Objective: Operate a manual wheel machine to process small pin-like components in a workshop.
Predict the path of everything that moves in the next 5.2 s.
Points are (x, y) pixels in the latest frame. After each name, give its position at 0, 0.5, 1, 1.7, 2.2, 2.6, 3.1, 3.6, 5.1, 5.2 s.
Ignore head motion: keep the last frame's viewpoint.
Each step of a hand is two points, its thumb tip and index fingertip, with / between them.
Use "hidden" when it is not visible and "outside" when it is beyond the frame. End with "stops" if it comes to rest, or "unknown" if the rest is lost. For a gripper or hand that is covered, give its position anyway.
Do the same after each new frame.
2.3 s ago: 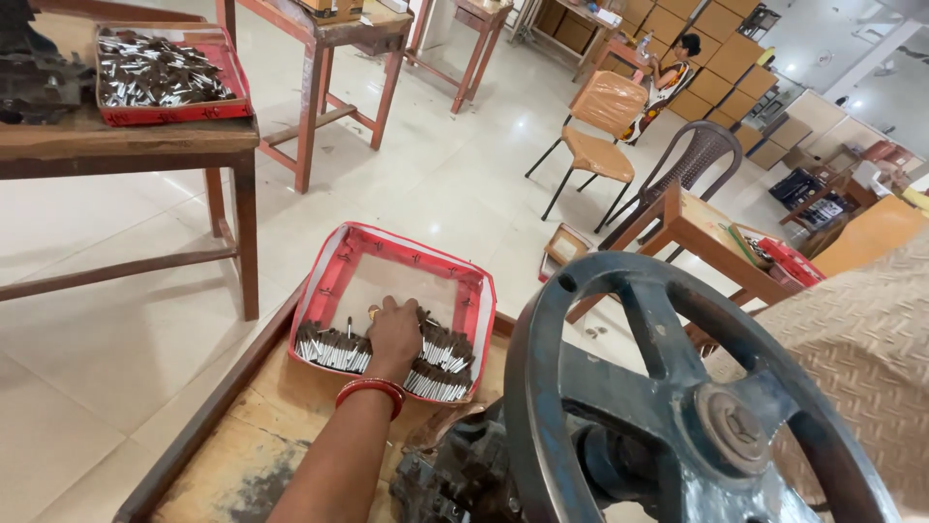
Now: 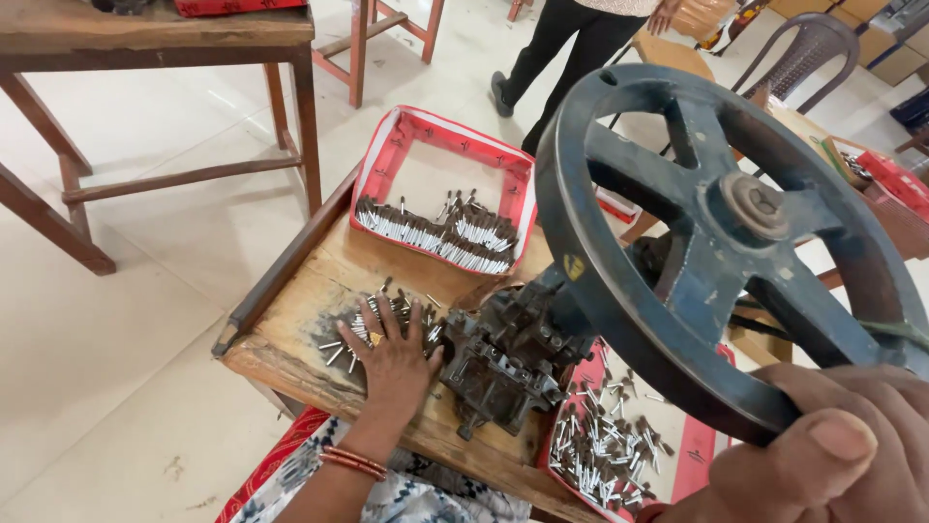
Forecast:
blue spoked metal handwheel: hidden hidden (789, 234) (797, 223) (829, 230) (851, 244) (788, 230) (774, 234) (848, 246) (826, 243)
bunch of brown-and-silver pins: (380, 328) (394, 332) (426, 348) stops
left hand: (442, 351)/(412, 302) (448, 345)/(398, 294) (380, 297)/(377, 291) (510, 376)/(507, 363) (519, 416)/(512, 374) (517, 407)/(516, 379) (512, 388)/(539, 376) (374, 302)/(370, 300) (501, 414)/(515, 376) (507, 408)/(518, 371)

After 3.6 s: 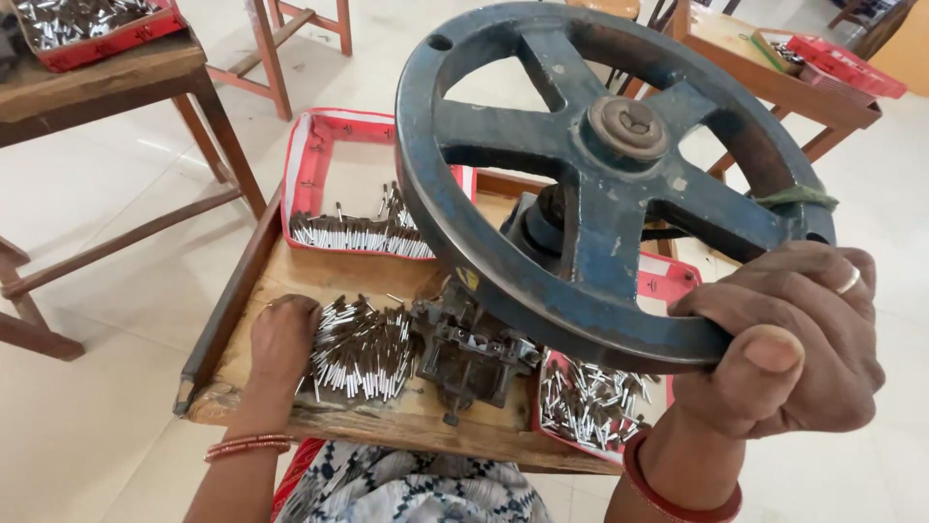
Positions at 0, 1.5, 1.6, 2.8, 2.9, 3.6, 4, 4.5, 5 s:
blue spoked metal handwheel: (627, 131) (650, 120) (633, 124) (622, 127) (632, 124) (680, 127) (680, 124) (654, 123) (623, 119)
silver pin with brown tip: hidden hidden hidden hidden hidden (334, 304) (334, 304) (334, 304) (298, 307)
left hand: (320, 310)/(315, 309) (474, 386)/(479, 346) (478, 380)/(480, 340) (306, 322)/(298, 314) (335, 324)/(331, 314) (487, 383)/(474, 337) (493, 379)/(485, 339) (484, 363)/(500, 346) (285, 316)/(284, 317)
right hand: (791, 329)/(692, 302) (425, 176)/(492, 224) (489, 211)/(541, 247) (786, 336)/(694, 297) (789, 323)/(693, 295) (806, 315)/(696, 291) (774, 284)/(688, 302) (846, 312)/(723, 299) (792, 344)/(693, 296)

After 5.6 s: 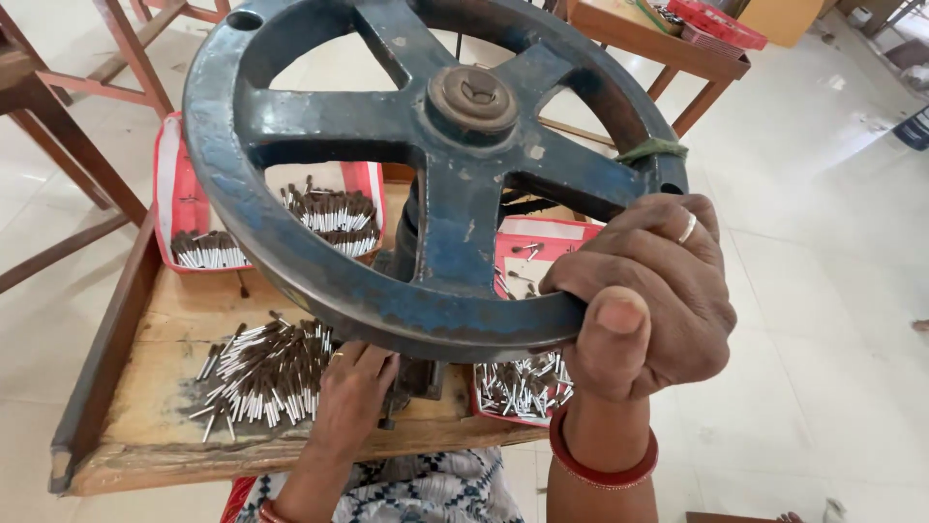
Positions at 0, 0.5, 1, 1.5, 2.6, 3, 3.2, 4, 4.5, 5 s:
blue spoked metal handwheel: (472, 99) (484, 96) (479, 98) (448, 99) (443, 114) (436, 95) (443, 95) (453, 103) (434, 114) (430, 112)
silver pin with brown tip: (208, 362) (208, 362) (208, 362) (208, 362) (180, 351) hidden hidden hidden hidden hidden
left hand: (393, 356)/(393, 339) (414, 386)/(392, 351) (415, 387)/(403, 338) (401, 375)/(407, 348) (190, 369)/(180, 364) (387, 358)/(383, 343) (394, 351)/(394, 330) (410, 387)/(396, 350) (399, 378)/(422, 344) (169, 375)/(162, 372)
right hand: (623, 297)/(562, 275) (640, 300)/(560, 273) (631, 281)/(564, 270) (243, 222)/(350, 296) (574, 297)/(544, 278) (576, 300)/(540, 272) (577, 299)/(541, 272) (393, 259)/(433, 270) (614, 287)/(558, 278) (574, 311)/(544, 286)

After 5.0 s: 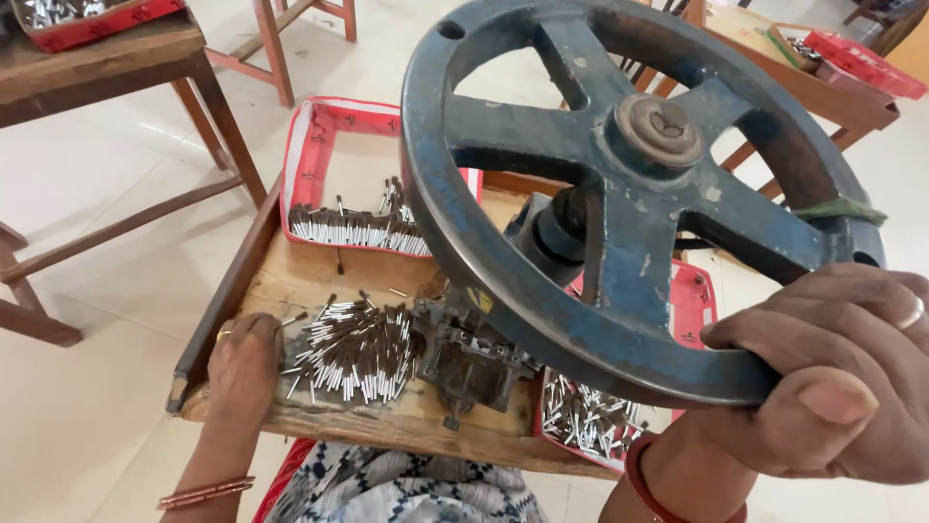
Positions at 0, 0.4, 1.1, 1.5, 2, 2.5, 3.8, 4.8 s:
blue spoked metal handwheel: (658, 132) (666, 124) (708, 130) (699, 129) (650, 134) (652, 132) (737, 136) (731, 131)
silver pin with brown tip: (290, 320) (457, 340) hidden hidden hidden hidden hidden hidden
left hand: (281, 330)/(275, 326) (423, 355)/(425, 337) (488, 394)/(476, 352) (491, 390)/(478, 350) (484, 369)/(481, 352) (385, 312)/(368, 323) (479, 359)/(482, 338) (490, 389)/(486, 346)
right hand: (846, 385)/(733, 333) (894, 370)/(764, 315) outside/(753, 320) (923, 412)/(749, 343) (655, 321)/(650, 312) (795, 366)/(725, 325) outside/(760, 322) outside/(759, 318)

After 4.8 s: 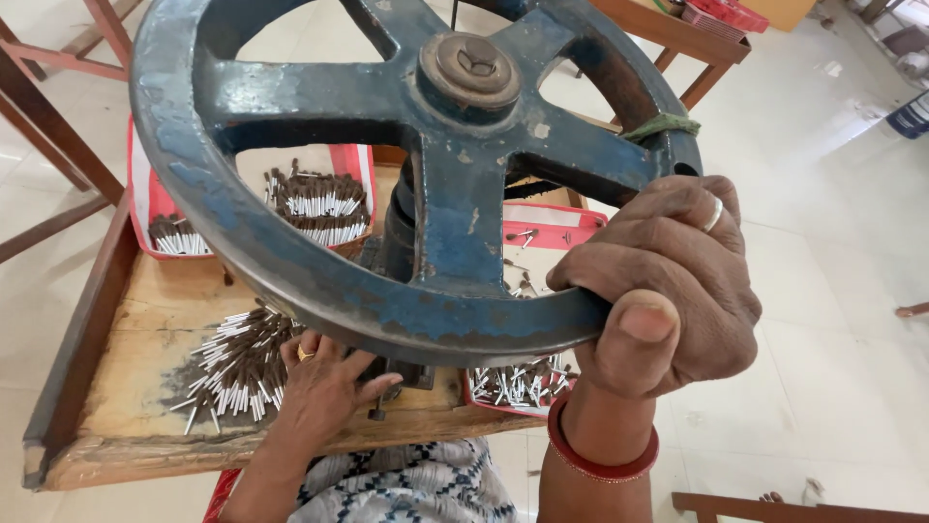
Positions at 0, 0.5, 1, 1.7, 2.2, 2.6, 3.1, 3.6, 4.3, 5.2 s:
blue spoked metal handwheel: (469, 71) (389, 84) (430, 84) (448, 100) (444, 63) (469, 85) (464, 82) (413, 73) (439, 68) (443, 75)
silver pin with brown tip: (226, 273) (226, 273) (226, 273) (184, 301) hidden hidden hidden hidden hidden hidden
left hand: (398, 384)/(387, 341) (391, 370)/(378, 340) (389, 351)/(363, 373) (163, 309)/(160, 301) (277, 351)/(269, 333) (377, 349)/(379, 329) (393, 390)/(378, 359) (399, 366)/(397, 339) (204, 328)/(212, 317) (376, 368)/(375, 345)
right hand: (657, 314)/(567, 269) (290, 301)/(370, 268) (629, 329)/(563, 275) (533, 277)/(553, 284) (610, 303)/(539, 273) (620, 325)/(541, 279) (624, 330)/(551, 284) (283, 289)/(371, 257) (658, 325)/(580, 277) (606, 304)/(550, 271)

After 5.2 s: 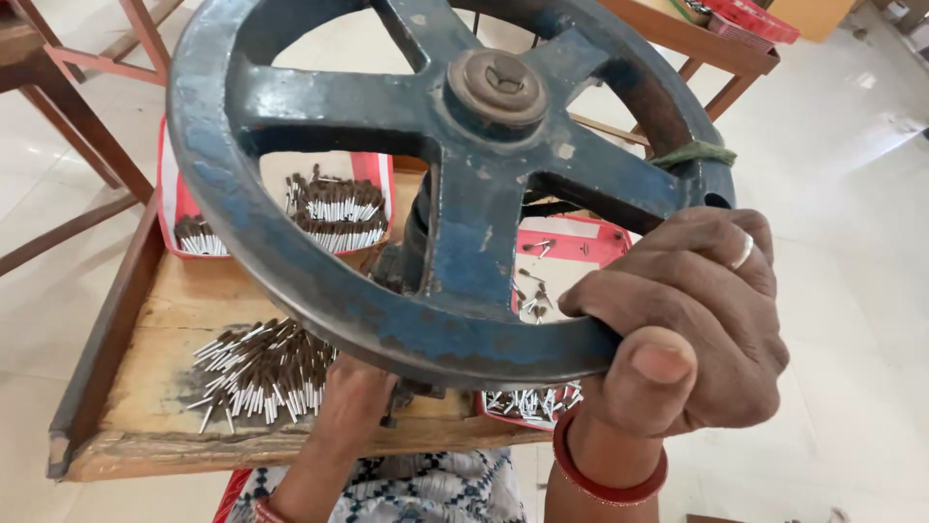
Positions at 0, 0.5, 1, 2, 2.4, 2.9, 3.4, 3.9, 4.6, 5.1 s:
blue spoked metal handwheel: (496, 87) (503, 90) (504, 91) (502, 111) (491, 91) (500, 91) (504, 90) (508, 91) (489, 86) (469, 103)
left hand: (393, 371)/(393, 348) (418, 396)/(403, 346) (404, 374)/(410, 343) (206, 359)/(193, 355) (395, 361)/(396, 335) (404, 391)/(401, 348) (419, 382)/(402, 354) (424, 387)/(408, 342) (410, 357)/(406, 336) (348, 353)/(324, 376)
right hand: (677, 342)/(593, 291) (675, 363)/(591, 297) (322, 244)/(411, 248) (692, 333)/(614, 300) (702, 360)/(602, 299) (698, 359)/(596, 289) (681, 360)/(592, 296) (700, 363)/(599, 298) (663, 317)/(592, 288) (679, 385)/(591, 307)

